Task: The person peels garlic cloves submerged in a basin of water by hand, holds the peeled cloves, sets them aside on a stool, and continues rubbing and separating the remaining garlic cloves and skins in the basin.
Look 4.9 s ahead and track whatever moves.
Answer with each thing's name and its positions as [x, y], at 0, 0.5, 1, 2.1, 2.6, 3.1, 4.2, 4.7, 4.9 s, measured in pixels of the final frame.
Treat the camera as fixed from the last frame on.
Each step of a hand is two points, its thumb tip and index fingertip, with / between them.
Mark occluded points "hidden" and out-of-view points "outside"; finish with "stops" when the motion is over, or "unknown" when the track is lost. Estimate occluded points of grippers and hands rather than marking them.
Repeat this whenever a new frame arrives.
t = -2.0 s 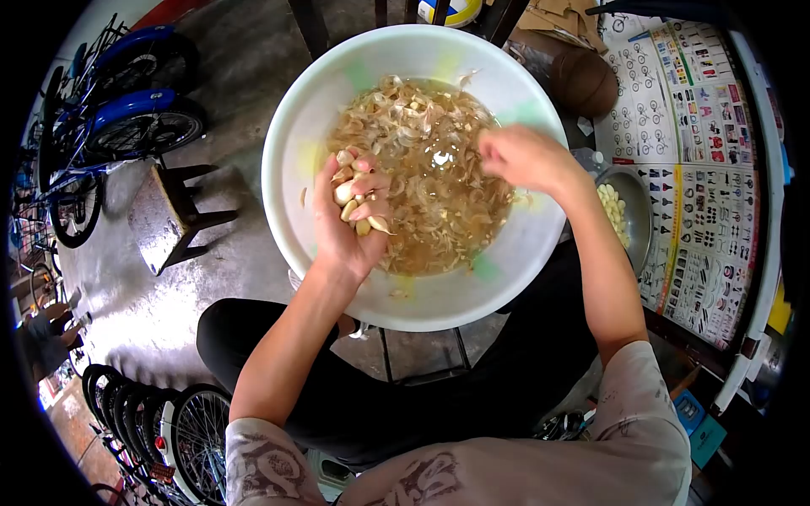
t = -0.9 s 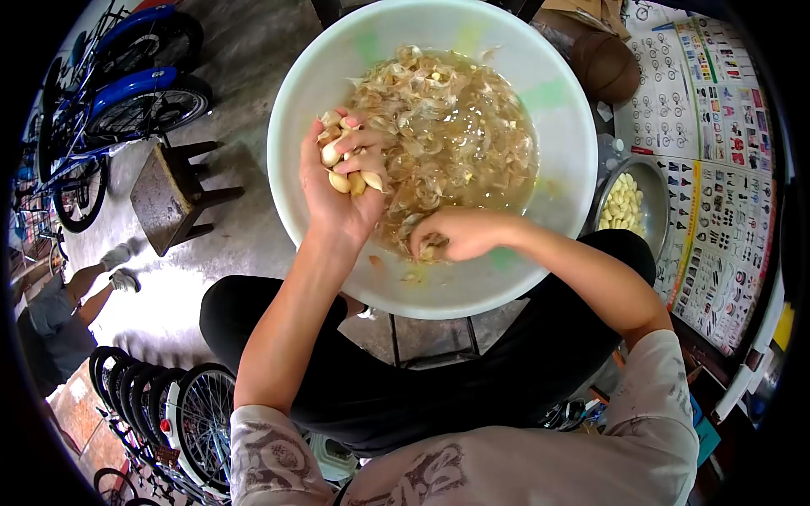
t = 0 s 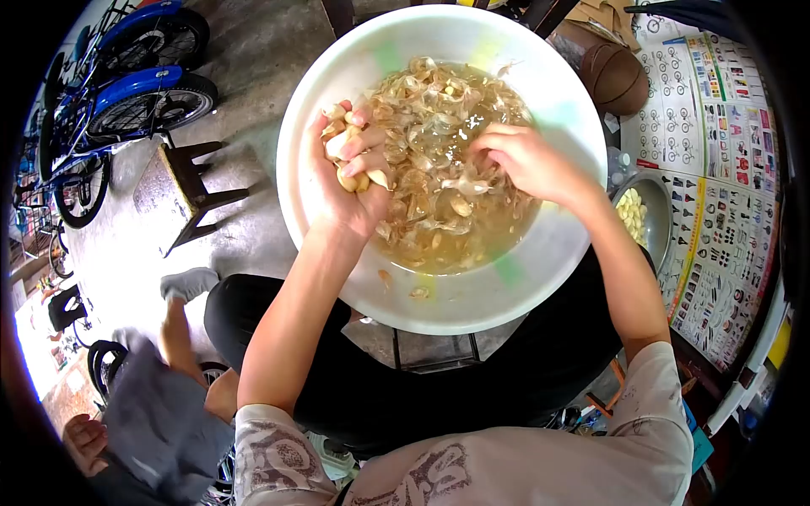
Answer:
handful of garlic cloves: [349, 149] [348, 129] [348, 118] [372, 143] [346, 187] [338, 172] [346, 176] [344, 183] [348, 182]
garlic clove: hidden hidden hidden hidden [451, 224] [425, 195] [480, 135] hidden hidden
left hand: [328, 114]/[347, 106] [328, 96]/[347, 88] [330, 84]/[350, 77] [348, 104]/[371, 99] [318, 147]/[339, 140] [309, 132]/[332, 124] [325, 134]/[345, 126] [324, 140]/[341, 135] [329, 138]/[346, 134]
right hand: [493, 156]/[477, 156] [503, 153]/[492, 152] [461, 210]/[475, 197] [475, 210]/[472, 195] [450, 215]/[464, 214] [426, 204]/[403, 193] [479, 136]/[469, 139] [519, 215]/[514, 199] [512, 206]/[499, 186]

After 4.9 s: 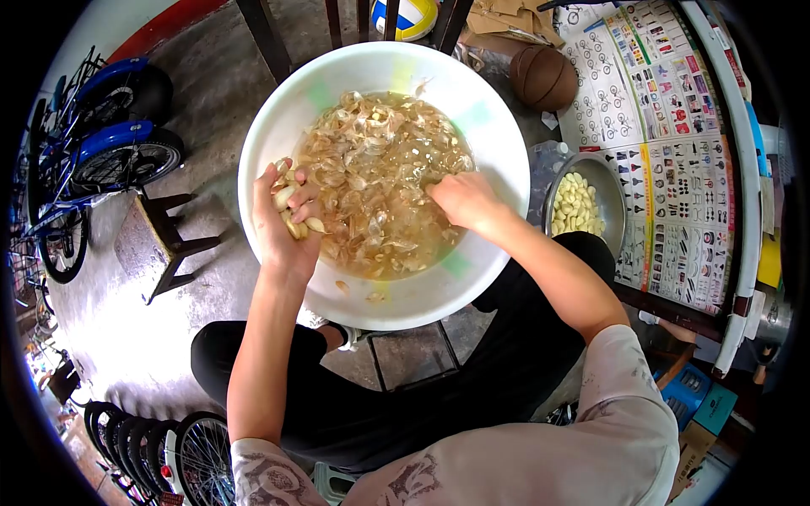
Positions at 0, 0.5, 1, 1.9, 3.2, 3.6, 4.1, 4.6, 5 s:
handful of garlic cloves: [292, 200] [300, 196] [302, 194] [301, 192] [314, 192] [313, 194] [312, 196] [316, 191] [319, 188]
left hand: [273, 166]/[287, 162] [282, 161]/[295, 157] [285, 158]/[298, 154] [283, 156]/[296, 152] [298, 155]/[311, 151] unknown
right hand: [449, 208]/[435, 193] [428, 223]/[429, 218] [426, 204]/[419, 196] [446, 175]/[445, 174] [405, 252]/[403, 255] [438, 225]/[427, 221] [429, 268]/[412, 263] [418, 275]/[402, 267] [417, 262]/[402, 254]

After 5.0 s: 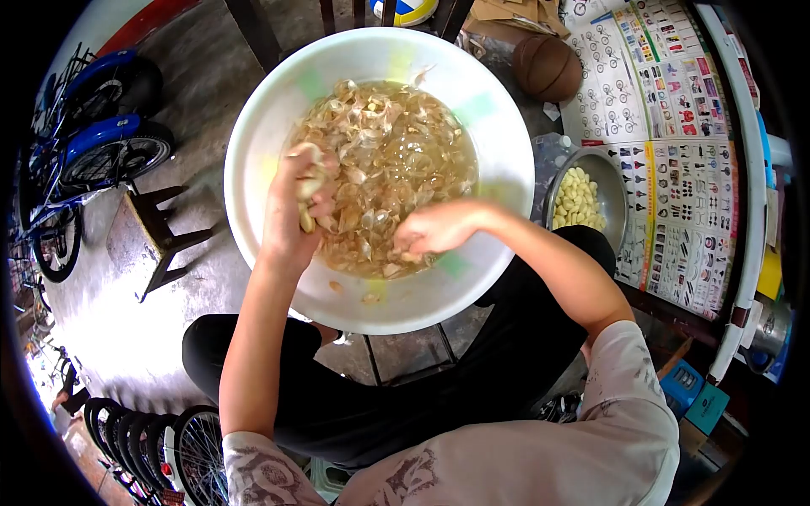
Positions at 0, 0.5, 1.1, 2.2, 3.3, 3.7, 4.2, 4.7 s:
handful of garlic cloves: [310, 187] [332, 180] [333, 178] [297, 186] [274, 193] [270, 187] [283, 181] [280, 178]
left hand: [305, 152]/[317, 147] [369, 174]/[367, 172] [369, 167]/[368, 161] [330, 165]/[328, 162] [252, 152]/[265, 149] [246, 146]/[262, 145] [262, 138]/[274, 143] [256, 136]/[270, 145]
right hand: [415, 262]/[399, 252] [390, 164]/[387, 167] [377, 167]/[374, 169] [423, 214]/[419, 190] [409, 191]/[399, 189] [398, 181]/[413, 180] [388, 209]/[379, 193] [377, 186]/[392, 198]

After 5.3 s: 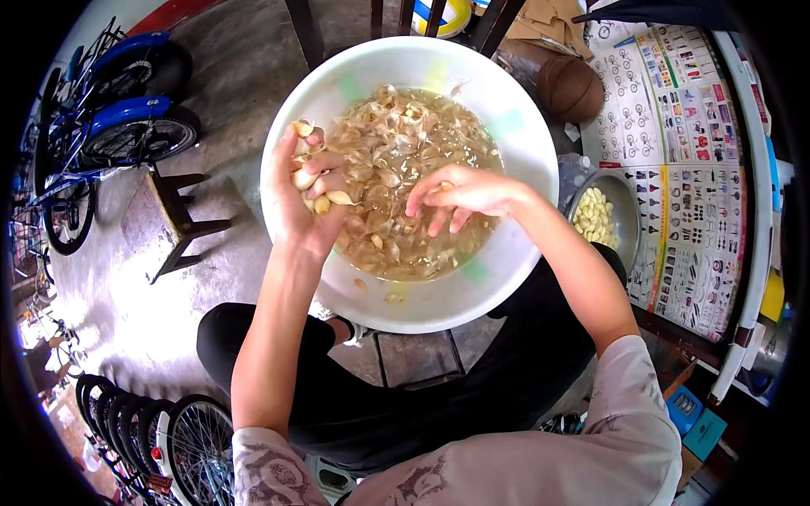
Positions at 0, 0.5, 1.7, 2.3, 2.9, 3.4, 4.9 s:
garlic clove: [445, 186] [455, 199] [472, 144] [558, 76] hidden hidden hidden
left hand: [290, 129]/[304, 138] [292, 131]/[308, 139] [298, 127]/[312, 136] [302, 124]/[313, 129] [305, 127]/[320, 137] [302, 117]/[316, 130] [304, 120]/[313, 120]
right hand: [423, 206]/[410, 211] [422, 185]/[416, 208] [448, 128]/[441, 138] [552, 76]/[542, 67] [507, 161]/[503, 163] [505, 171]/[502, 173] [448, 170]/[448, 141]

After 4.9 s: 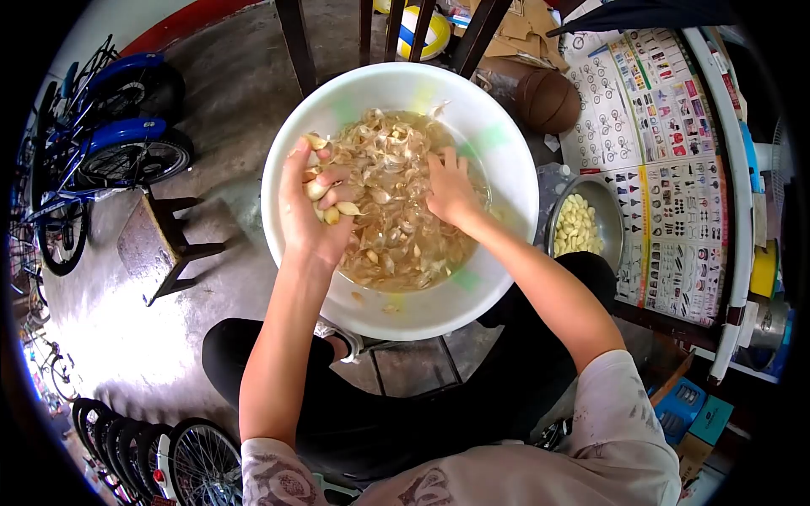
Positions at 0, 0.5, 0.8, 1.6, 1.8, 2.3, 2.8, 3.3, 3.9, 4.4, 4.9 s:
garlic clove: hidden hidden hidden hidden hidden hidden hidden hidden [396, 203] [416, 180] [417, 171]
right hand: [434, 186]/[433, 159] [421, 214]/[407, 180] [452, 205]/[433, 173] [457, 213]/[446, 202] [444, 192]/[432, 180] [419, 191]/[409, 165] [450, 186]/[442, 171] [402, 205]/[399, 195] [410, 202]/[398, 189] [419, 173]/[409, 181] [412, 174]/[413, 177]

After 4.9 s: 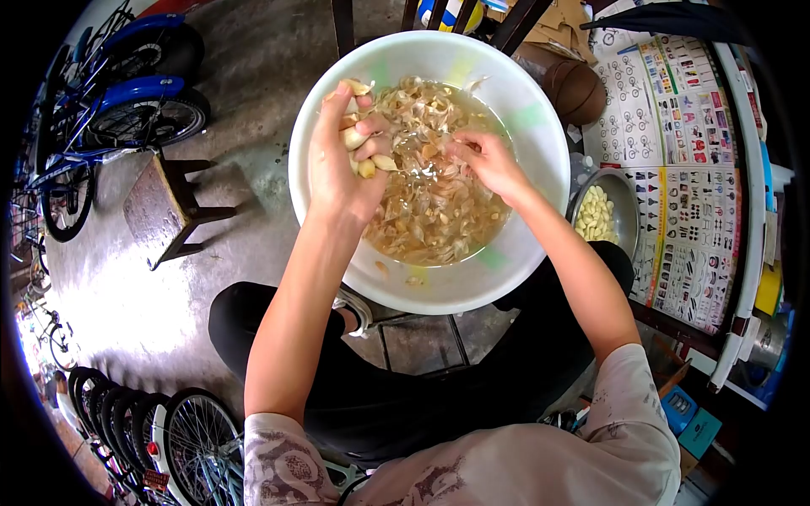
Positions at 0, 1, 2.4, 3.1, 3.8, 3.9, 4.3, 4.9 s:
garlic clove: [453, 143] [472, 141] hidden hidden hidden hidden hidden hidden
right hand: [448, 145]/[447, 148] [468, 148]/[458, 143] [461, 172]/[444, 153] [411, 231]/[411, 224] [428, 196]/[428, 196] [441, 189]/[436, 186] [455, 234]/[467, 199] [460, 263]/[444, 226]

